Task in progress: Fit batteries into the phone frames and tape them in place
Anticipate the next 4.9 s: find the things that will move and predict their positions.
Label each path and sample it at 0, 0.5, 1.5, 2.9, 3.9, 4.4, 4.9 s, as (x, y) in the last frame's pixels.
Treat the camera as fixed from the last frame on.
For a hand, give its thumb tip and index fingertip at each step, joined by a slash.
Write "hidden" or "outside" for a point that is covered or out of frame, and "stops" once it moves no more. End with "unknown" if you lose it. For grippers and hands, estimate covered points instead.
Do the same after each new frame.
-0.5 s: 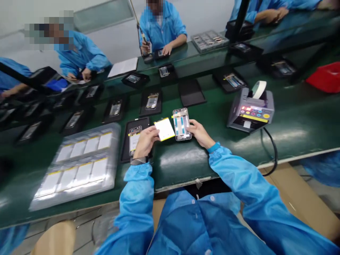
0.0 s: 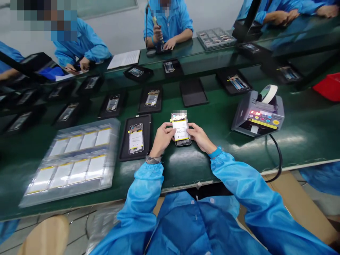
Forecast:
phone frame with blue adhesive strips: (181, 128) (181, 129) (185, 136) (184, 136) (183, 138) (189, 136) (186, 135)
white battery with yellow edges: (180, 129) (181, 132) (186, 140) (185, 140) (184, 141) (189, 137) (186, 136)
left hand: (179, 130)/(176, 126) (178, 129)/(171, 124) (186, 128)/(186, 133) (186, 129)/(185, 133) (185, 128)/(185, 132) (190, 135)/(188, 131) (188, 134)/(185, 131)
right hand: (185, 130)/(185, 126) (183, 132)/(185, 127) (186, 128)/(187, 131) (185, 129)/(186, 129) (185, 129)/(186, 131) (210, 132)/(213, 136) (258, 126)/(258, 135)

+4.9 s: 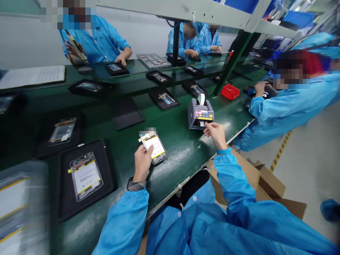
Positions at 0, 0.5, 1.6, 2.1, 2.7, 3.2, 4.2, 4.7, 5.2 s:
phone frame with blue adhesive strips: (154, 147) (154, 146) (152, 145) (152, 145) (148, 146) (150, 145) (149, 142) (119, 131) (93, 122)
white battery with yellow edges: (154, 147) (154, 146) (152, 146) (152, 147) (148, 147) (150, 147) (150, 144) (119, 133) (94, 124)
small piece of white tape: (202, 124) (202, 124) (164, 152) (163, 151) hidden hidden hidden hidden hidden
right hand: (203, 122)/(205, 128) (203, 124)/(205, 128) (161, 152)/(165, 154) (161, 151)/(167, 149) (154, 150)/(163, 146) (154, 151)/(162, 146) (158, 143)/(159, 146) (150, 140)/(154, 143) (152, 135)/(153, 138)

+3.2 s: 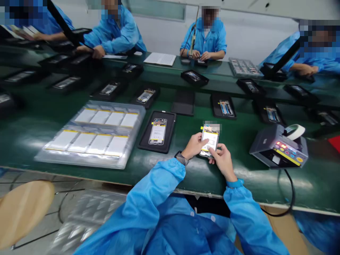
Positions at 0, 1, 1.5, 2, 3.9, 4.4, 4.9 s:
phone frame with blue adhesive strips: (209, 141) (213, 139) (195, 116) (181, 99) (171, 98) stops
phone frame with blue adhesive strips: (226, 108) (226, 108) (226, 108) (226, 108) hidden (205, 123) (198, 132)
white battery with yellow edges: (209, 142) (213, 141) (195, 118) (181, 101) (171, 99) stops
white battery with yellow edges: hidden hidden hidden hidden hidden (147, 109) (204, 131)
right hand: (209, 148)/(214, 148) (216, 144)/(211, 146) (207, 136)/(207, 141) (210, 133)/(209, 136) unknown

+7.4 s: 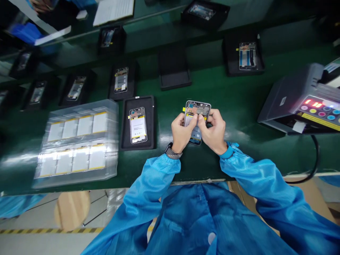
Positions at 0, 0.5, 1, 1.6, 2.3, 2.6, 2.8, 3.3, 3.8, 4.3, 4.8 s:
white battery with yellow edges: (195, 127) (194, 126) (194, 126) (197, 123) (196, 122) (198, 122) (197, 122) (197, 122) (197, 122) (195, 119) (195, 119)
small piece of white tape: (299, 127) (299, 127) (299, 127) (299, 127) (299, 127) (299, 128) (297, 129) (300, 128) (275, 131) (203, 130) (200, 131)
left hand: (199, 115)/(192, 123) (198, 115)/(193, 120) (198, 114)/(193, 121) (202, 119)/(195, 116) (199, 118)/(194, 115) (200, 118)/(195, 116) (200, 119)/(195, 116) (200, 118)/(195, 116) (200, 118)/(195, 116) (198, 116)/(193, 114) (197, 115)/(193, 114)
right hand: (198, 117)/(202, 116) (198, 117)/(200, 115) (198, 114)/(201, 115) (214, 110)/(216, 115) (303, 128)/(302, 139) (301, 129)/(302, 137) (299, 128)/(302, 135) (298, 130)/(301, 135) (274, 133)/(276, 135) (201, 129)/(205, 132) (200, 129)/(203, 133)

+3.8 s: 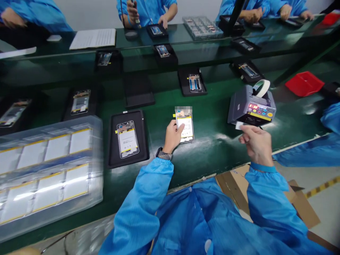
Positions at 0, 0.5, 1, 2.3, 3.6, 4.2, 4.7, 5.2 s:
phone frame with blue adhesive strips: (184, 125) (183, 124) (182, 123) (182, 123) (159, 103) (125, 97) (102, 93) (102, 93)
phone frame with blue adhesive strips: (194, 83) (194, 83) (194, 83) (194, 83) (194, 83) (175, 87) (177, 91) (179, 97)
white battery with yellow edges: (185, 127) (183, 125) (183, 125) (183, 124) (160, 106) (126, 99) (102, 95) (102, 95)
clear plastic battery tray: (49, 174) (49, 174) (49, 174) (49, 174) (49, 174) (49, 174) (49, 174) (16, 198)
small piece of white tape: (239, 125) (191, 133) (189, 134) hidden hidden hidden hidden hidden
left hand: (187, 124)/(182, 124) (185, 122)/(180, 122) (184, 122)/(180, 122) (183, 121)/(179, 121) (166, 98)/(159, 98) unknown
right hand: (239, 127)/(240, 129) (190, 132)/(192, 135) (188, 133)/(191, 137) (181, 137)/(190, 134) (174, 96)/(171, 113) (182, 89)/(184, 88) unknown

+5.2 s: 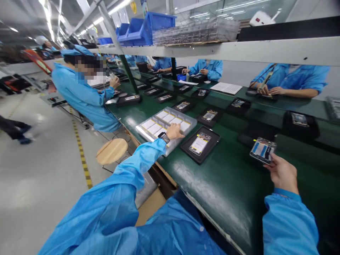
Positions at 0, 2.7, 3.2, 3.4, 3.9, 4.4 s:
phone frame with blue adhesive strips: (263, 150) hidden hidden hidden (247, 164) (248, 165)
clear plastic battery tray: (166, 127) (130, 183) (131, 182) (134, 187) stops
left hand: (184, 137)/(181, 127) (138, 197)/(136, 191) (142, 196)/(138, 190) (139, 186)/(135, 183) (169, 141)/(167, 137) (173, 142)/(170, 137)

